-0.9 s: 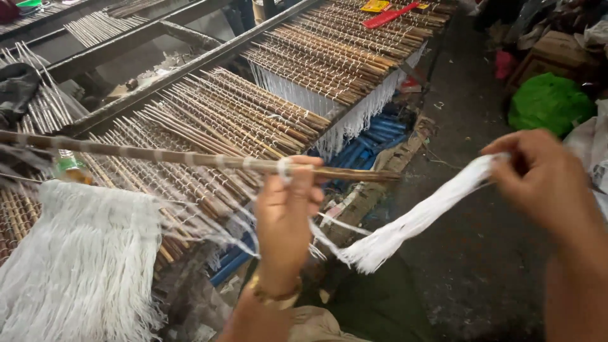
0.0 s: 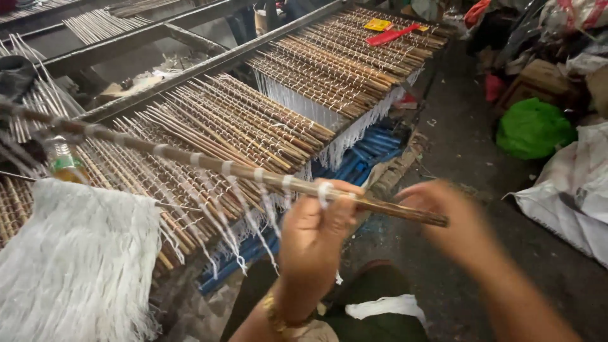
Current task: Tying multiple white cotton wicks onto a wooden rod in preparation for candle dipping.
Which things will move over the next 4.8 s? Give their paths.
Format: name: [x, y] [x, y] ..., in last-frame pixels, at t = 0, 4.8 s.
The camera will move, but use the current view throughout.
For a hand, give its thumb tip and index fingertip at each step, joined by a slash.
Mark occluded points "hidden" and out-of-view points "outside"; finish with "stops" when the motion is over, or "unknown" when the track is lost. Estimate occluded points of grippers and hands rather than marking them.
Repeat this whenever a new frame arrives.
wooden rod with wicks: [204, 162] [294, 91]
right hand: [425, 225]/[400, 201] [344, 120]/[341, 118]

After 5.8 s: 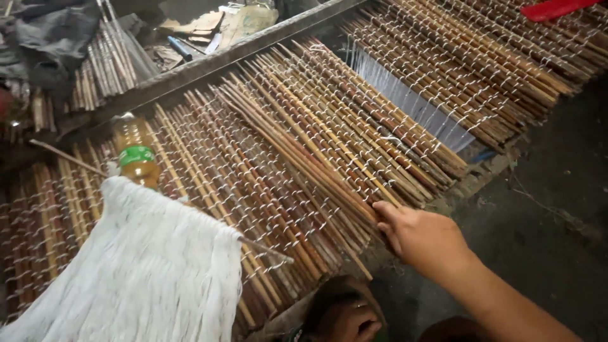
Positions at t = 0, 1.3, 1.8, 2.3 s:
left hand: [377, 328]/[374, 326] outside outside outside

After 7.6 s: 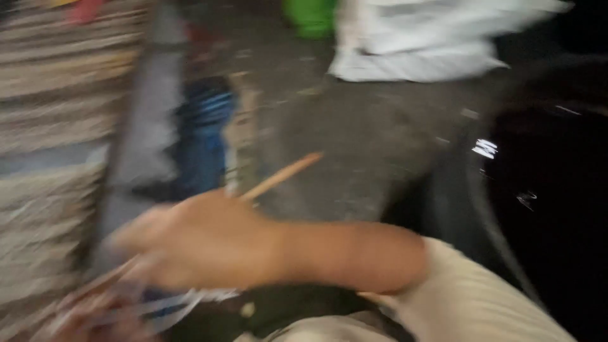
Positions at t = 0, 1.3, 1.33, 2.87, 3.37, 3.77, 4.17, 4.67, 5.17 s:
reddish wooden rod: [249, 197] [117, 278] [118, 278] hidden [71, 274] [47, 299] [17, 308] [6, 320] outside
small bundle of white cotton wicks: hidden [167, 293] [163, 296] hidden [187, 262] [188, 275] [176, 268] [184, 282] [186, 270]
left hand: [186, 321]/[171, 316] [84, 324]/[106, 300] [75, 327]/[97, 307] [194, 287]/[206, 291] [107, 266]/[126, 236] [131, 272]/[148, 254] [89, 287]/[119, 261] [153, 261]/[160, 246] [152, 269]/[160, 260]
right hand: [133, 280]/[113, 250] [159, 258]/[151, 251] [157, 258]/[144, 255] unknown

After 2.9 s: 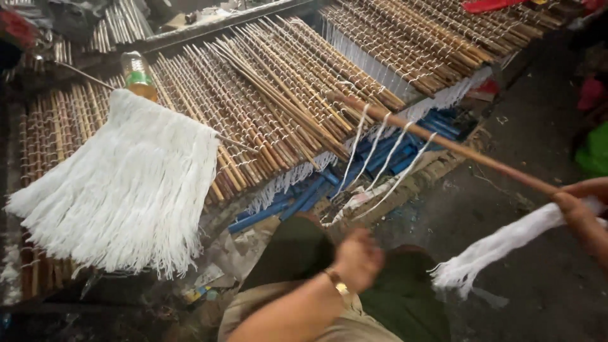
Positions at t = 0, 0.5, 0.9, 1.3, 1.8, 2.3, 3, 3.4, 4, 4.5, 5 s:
reddish wooden rod: hidden [417, 159] [404, 158] [397, 147] [385, 146] [365, 153] [385, 143] [372, 122] [440, 127] [402, 157] [355, 122]
small bundle of white cotton wicks: hidden [472, 231] [469, 240] [474, 229] [478, 244] [484, 239] [482, 233] [480, 236] [513, 227] [500, 233] [505, 254]
left hand: [362, 225]/[366, 237] [458, 183]/[471, 177] [488, 207]/[493, 207] [458, 186]/[467, 188] [492, 214]/[494, 209] [489, 218]/[490, 218] [465, 195]/[458, 191] [425, 166]/[433, 191] [358, 179]/[364, 207] [485, 218]/[496, 211] [527, 233]/[522, 216]

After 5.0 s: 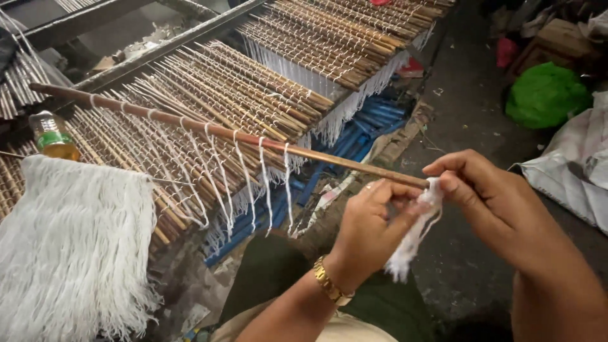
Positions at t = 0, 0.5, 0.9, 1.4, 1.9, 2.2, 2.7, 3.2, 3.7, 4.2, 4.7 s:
reddish wooden rod: [257, 141] [249, 134] [253, 134] [264, 134] [268, 137] [264, 137] [264, 131] [256, 140] [287, 139] [283, 133] [276, 124]
small bundle of white cotton wicks: [416, 228] [423, 205] [416, 208] [410, 212] [408, 213] [408, 211] [412, 218] [418, 206] [409, 212] [415, 207] [404, 207]
left hand: [425, 205]/[420, 191] [415, 195]/[418, 189] [410, 197]/[409, 194] [394, 190]/[391, 179] [367, 177]/[376, 173] [403, 190]/[408, 192] [416, 198]/[419, 194] [414, 197]/[417, 191] [375, 180]/[381, 185] [360, 166]/[371, 175] [308, 161]/[322, 151]
right hand: [442, 181]/[428, 174] [436, 190]/[428, 178] [426, 186]/[431, 186] [435, 175]/[433, 184] [426, 180]/[436, 186] [426, 183]/[430, 183] [426, 186]/[429, 176] [423, 184]/[426, 184] [444, 182]/[426, 169] [443, 179]/[429, 172] [433, 175]/[430, 168]

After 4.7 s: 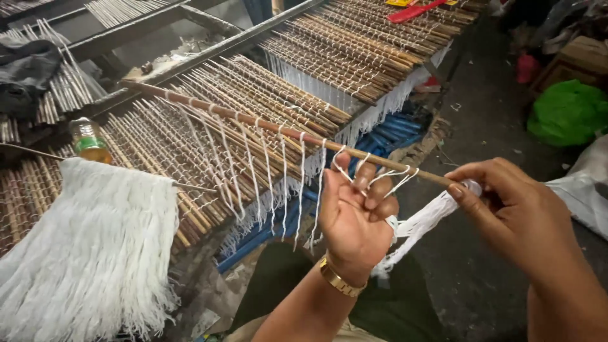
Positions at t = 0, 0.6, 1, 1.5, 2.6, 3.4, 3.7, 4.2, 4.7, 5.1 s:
reddish wooden rod: [299, 136] [352, 127] [341, 142] [325, 147] [277, 148] [201, 154] [179, 152] [198, 147] [253, 139] [265, 141]
small bundle of white cotton wicks: [423, 220] [468, 238] [445, 227] [448, 217] [438, 233] [438, 212] [425, 244] [402, 295] stops
left hand: [330, 171]/[343, 163] [356, 248]/[360, 247] [414, 195]/[421, 158] [437, 264]/[427, 266] [435, 213]/[441, 208] [335, 176]/[349, 173] [293, 177]/[308, 172] [349, 188]/[361, 183] [448, 212]/[453, 198] [435, 206]/[445, 202]
right hand: [452, 190]/[449, 183] [489, 175]/[486, 169] [479, 187]/[478, 180] [470, 205]/[458, 192] [453, 196]/[438, 190] [515, 178]/[507, 167] [477, 223]/[476, 212] [396, 215]/[394, 213] [455, 209]/[445, 195] [452, 204]/[454, 199]

